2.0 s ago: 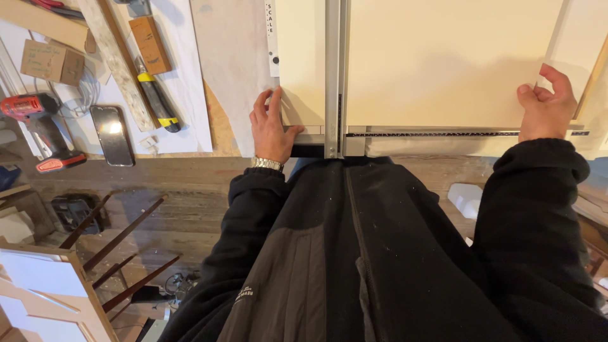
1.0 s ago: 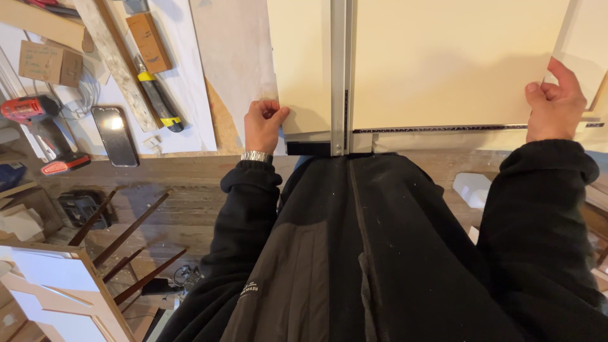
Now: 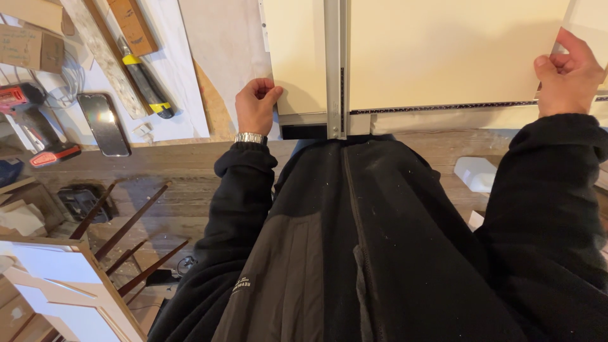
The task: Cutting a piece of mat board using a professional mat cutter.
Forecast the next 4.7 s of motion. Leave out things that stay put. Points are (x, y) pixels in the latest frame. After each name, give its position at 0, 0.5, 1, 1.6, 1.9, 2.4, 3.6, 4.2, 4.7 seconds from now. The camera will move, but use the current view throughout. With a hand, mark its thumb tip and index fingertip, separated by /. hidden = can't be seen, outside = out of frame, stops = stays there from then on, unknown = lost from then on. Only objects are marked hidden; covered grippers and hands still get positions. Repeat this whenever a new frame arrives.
large cream mat board: (423, 48) (420, 48) (411, 49) stops
right hand: (540, 63)/(554, 35) (537, 62)/(553, 32) (529, 65)/(543, 34) (526, 72)/(541, 44) (529, 74)/(538, 61) stops

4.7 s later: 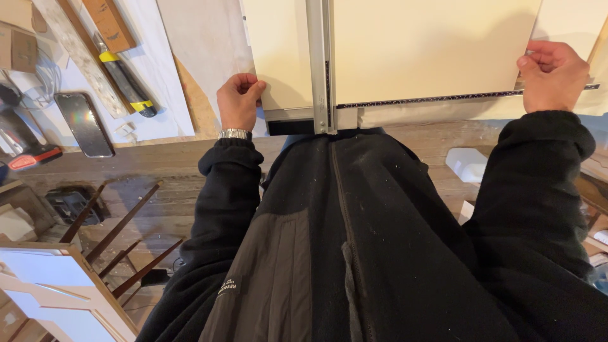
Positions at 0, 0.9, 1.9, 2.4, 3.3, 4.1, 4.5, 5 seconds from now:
large cream mat board: (399, 43) (399, 44) (399, 44) (399, 46) (398, 46) (407, 44) (413, 25) (413, 25)
left hand: (262, 81)/(259, 82) (261, 81)/(258, 82) (261, 81)/(258, 83) (261, 82)/(259, 82) (262, 81)/(258, 82) (261, 83)/(255, 83) (137, 69)/(114, 65) outside
right hand: (524, 62)/(529, 49) (524, 63)/(529, 49) (524, 62)/(529, 48) (524, 64)/(528, 50) (524, 62)/(529, 48) (535, 65)/(541, 50) (555, 66)/(561, 53) (512, 72)/(516, 62)

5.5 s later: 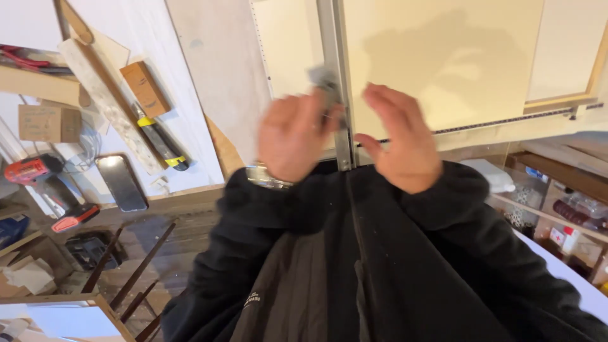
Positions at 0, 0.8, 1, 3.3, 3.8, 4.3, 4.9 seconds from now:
black-handled mat cutter head: (326, 90) (363, 102) (360, 104) hidden hidden (355, 46) (362, 76)
left hand: (330, 106)/(317, 98) (324, 90)/(311, 57) (324, 86)/(312, 53) (334, 97)/(321, 28) (329, 95)/(319, 24) (336, 98)/(320, 28) (334, 86)/(333, 41)
right hand: (367, 135)/(371, 90) (346, 113)/(355, 90) (344, 115)/(352, 95) unknown

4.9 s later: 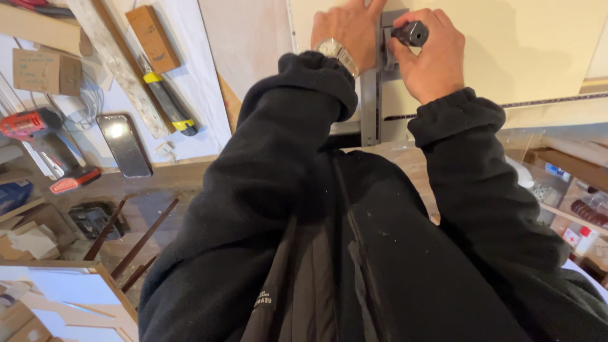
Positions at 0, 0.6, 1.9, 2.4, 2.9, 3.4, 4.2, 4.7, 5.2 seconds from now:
black-handled mat cutter head: (401, 40) (402, 79) (406, 146) (426, 156) (271, 9) outside stops
left hand: (370, 48)/outside (375, 55)/(379, 3) (368, 38)/outside (333, 53)/(310, 14) (299, 147)/(294, 145) (287, 140)/(283, 134) (317, 120)/(311, 112) (336, 133)/(330, 129) (578, 313)/(595, 307)
right hand: (395, 46)/(401, 29) (393, 83)/(402, 68) (395, 146)/(403, 133) (417, 157)/(430, 141) (264, 37)/(272, 4) unknown

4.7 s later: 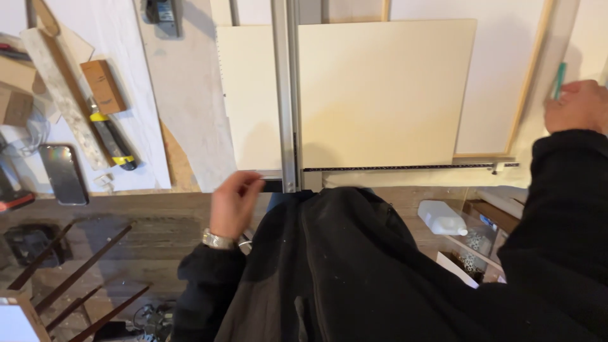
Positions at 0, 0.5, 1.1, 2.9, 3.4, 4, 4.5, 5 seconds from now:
large cream mat board: (382, 93) (382, 93) (382, 93) (382, 93) (382, 93) (398, 99) (397, 100) (432, 99)
narrow cream mat board strip: (252, 100) (252, 100) (252, 100) (264, 105) (230, 98) (189, 99) stops
teal pencil: (560, 82) (490, 97) (353, 127) hidden (573, 119) stops
left hand: (267, 186)/(263, 181) outside outside (254, 142)/(242, 138) (210, 137)/(211, 135) (284, 157)/(276, 142) (288, 147)/(290, 143) (279, 150)/(282, 146)

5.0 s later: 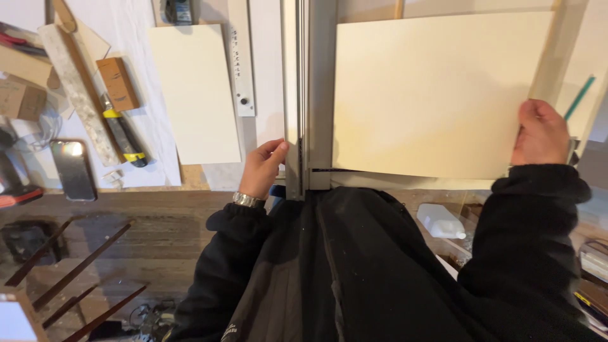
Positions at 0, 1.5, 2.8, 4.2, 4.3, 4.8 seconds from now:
large cream mat board: (435, 97) (339, 114) (340, 105) (336, 106) (338, 105) (365, 112)
aluminium guide rail: (295, 90) hidden hidden (305, 191) stops
left hand: (284, 146)/(287, 143) (229, 128)/(226, 111) (220, 118)/(253, 119) (239, 113)/(248, 108) (241, 113)/(248, 108) (241, 103)/(249, 94)
right hand: (526, 104)/(517, 103) (474, 103)/(478, 93) (502, 99)/(437, 94) (444, 97)/(427, 88) (445, 95)/(433, 86) (484, 107)/(478, 119)

